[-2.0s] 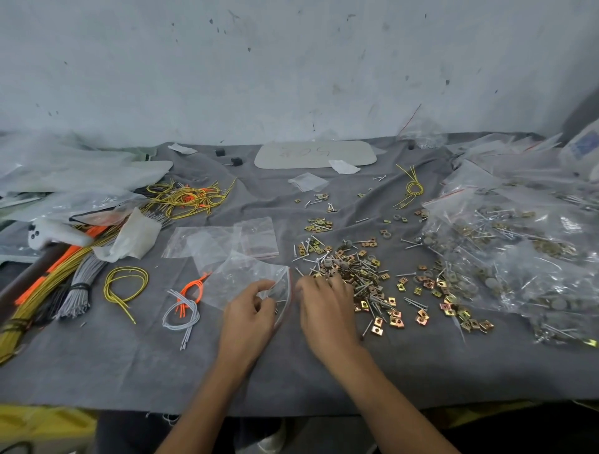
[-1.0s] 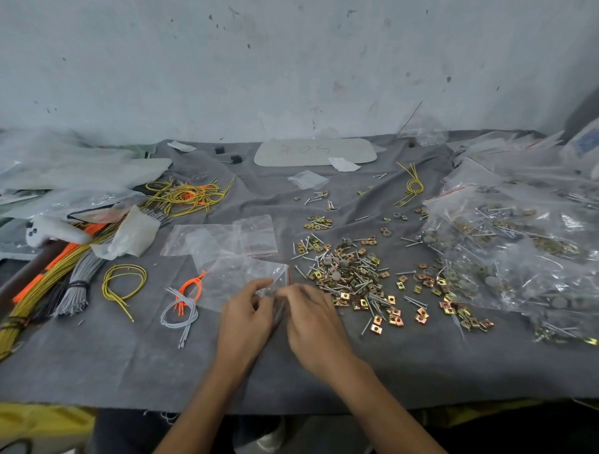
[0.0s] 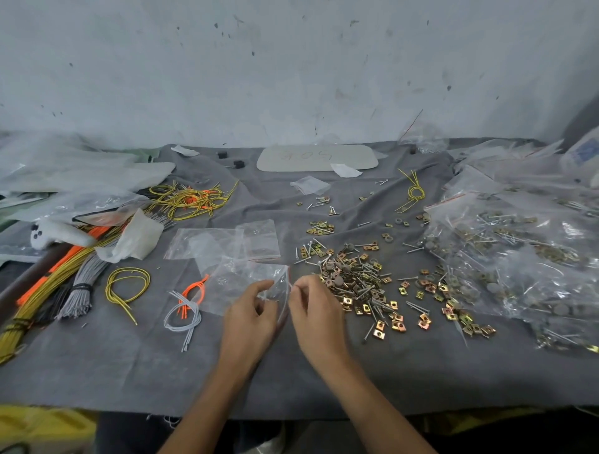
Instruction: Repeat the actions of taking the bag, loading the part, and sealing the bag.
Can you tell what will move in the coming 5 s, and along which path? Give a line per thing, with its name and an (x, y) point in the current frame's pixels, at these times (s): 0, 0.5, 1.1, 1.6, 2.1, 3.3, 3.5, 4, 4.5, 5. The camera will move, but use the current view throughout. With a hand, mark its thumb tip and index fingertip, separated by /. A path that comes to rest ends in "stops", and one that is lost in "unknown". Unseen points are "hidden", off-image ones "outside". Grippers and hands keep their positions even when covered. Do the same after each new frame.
brass square clip nut: hidden hidden hidden hidden hidden hidden (341, 306) (318, 299) (295, 292) (279, 303)
right hand: (296, 288)/(296, 295) (285, 302)/(286, 302) (291, 305)/(286, 301) (325, 284)/(329, 278) (322, 276)/(319, 279) (292, 312)/(285, 305) (331, 306)/(332, 304) (334, 301)/(337, 302) (298, 294)/(291, 286) (282, 304)/(283, 307)

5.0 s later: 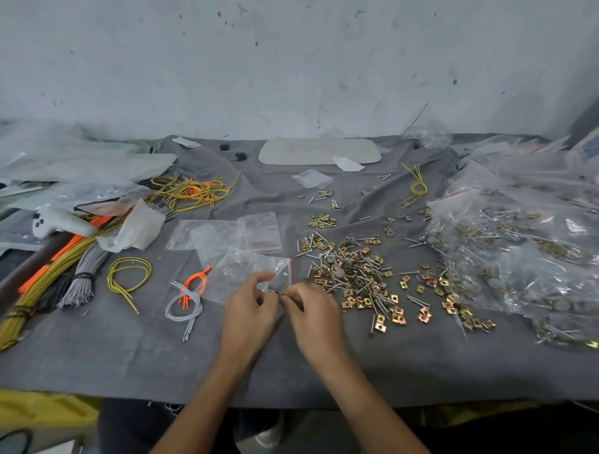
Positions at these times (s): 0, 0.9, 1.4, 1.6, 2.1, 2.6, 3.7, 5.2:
right hand: (284, 296)/(284, 299) (320, 286)/(322, 288) (286, 291)/(284, 288) (288, 291)/(286, 287) (285, 306)/(281, 298) (325, 292)/(322, 286) (317, 290)/(318, 292) (340, 288)/(337, 290)

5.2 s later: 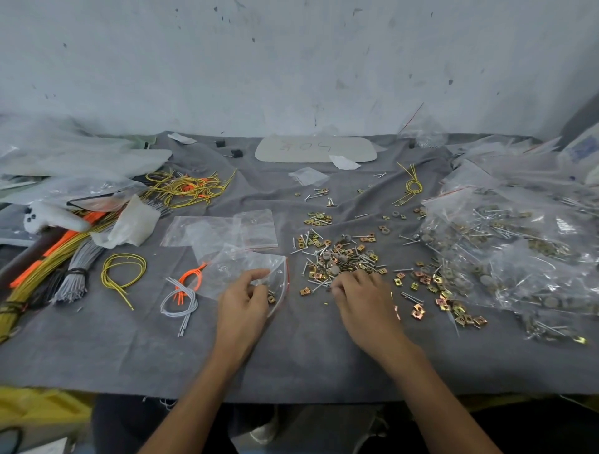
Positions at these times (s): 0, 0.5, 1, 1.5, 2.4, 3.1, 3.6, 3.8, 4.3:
right hand: (336, 284)/(332, 287) (308, 291)/(303, 285) (277, 304)/(262, 293) (368, 323)/(378, 327) (276, 293)/(270, 283) (278, 307)/(259, 295) (335, 262)/(331, 260) (322, 265)/(323, 266) (280, 290)/(270, 286)

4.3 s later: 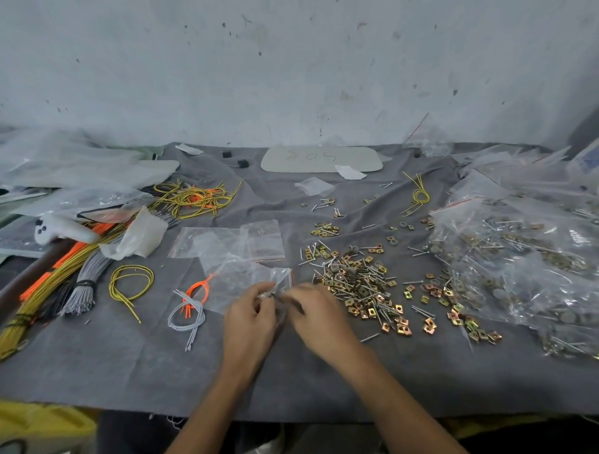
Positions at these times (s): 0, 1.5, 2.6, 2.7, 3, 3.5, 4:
left hand: (268, 301)/(279, 288) (268, 298)/(278, 288) (257, 299)/(270, 282) (239, 300)/(252, 279) (211, 300)/(220, 281) (255, 301)/(262, 293) (278, 297)/(277, 293)
right hand: (288, 303)/(278, 299) (353, 260)/(347, 256) (284, 293)/(281, 286) (283, 296)/(280, 290) (283, 302)/(284, 302) (283, 306)/(278, 309) (290, 315)/(277, 312)

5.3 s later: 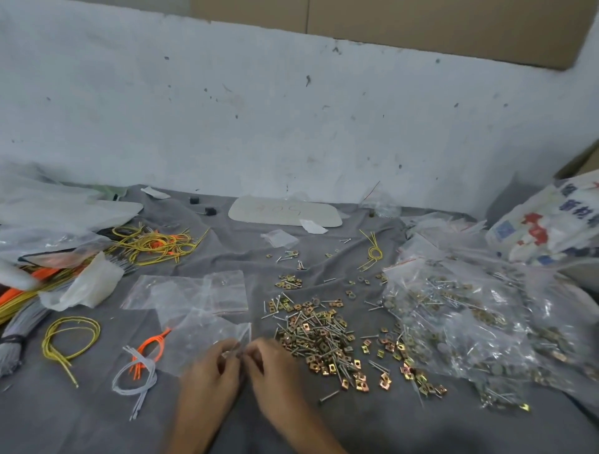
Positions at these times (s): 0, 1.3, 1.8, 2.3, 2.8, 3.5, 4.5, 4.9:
right hand: (241, 355)/(245, 352) (320, 299)/(317, 300) (262, 323)/(261, 324) (247, 348)/(257, 343) (241, 363)/(252, 352) (243, 364)/(231, 349) (246, 366)/(238, 357) (310, 319)/(305, 319)

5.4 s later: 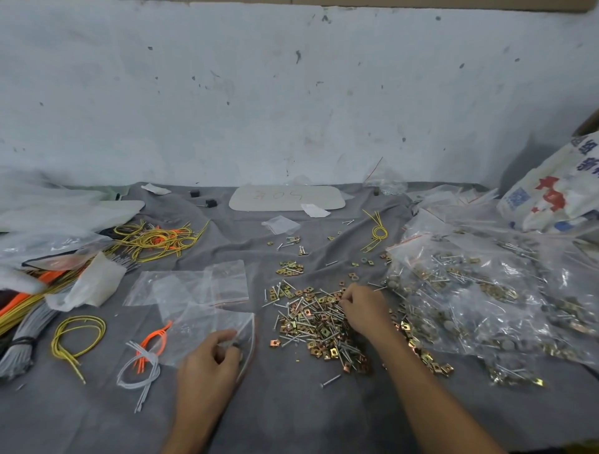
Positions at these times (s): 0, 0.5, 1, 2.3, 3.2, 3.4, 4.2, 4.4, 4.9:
clear zip bag with red seal: (209, 338) (207, 338) (208, 334) (207, 331) (222, 392) (223, 406) (250, 424) (249, 420) (256, 418)
left hand: (232, 353)/(238, 338) (231, 351)/(235, 340) (233, 353)/(241, 338) (203, 365)/(204, 367) (204, 312)/(205, 296) (213, 329)/(209, 314) (249, 361)/(251, 349) (245, 357)/(250, 356) (203, 349)/(211, 342)
right hand: (344, 296)/(346, 304) (252, 344)/(252, 343) (240, 350)/(235, 341) (272, 328)/(267, 325) (212, 323)/(213, 306) (221, 334)/(234, 328) (256, 344)/(267, 348) (256, 355)/(267, 358) (313, 349)/(332, 357)

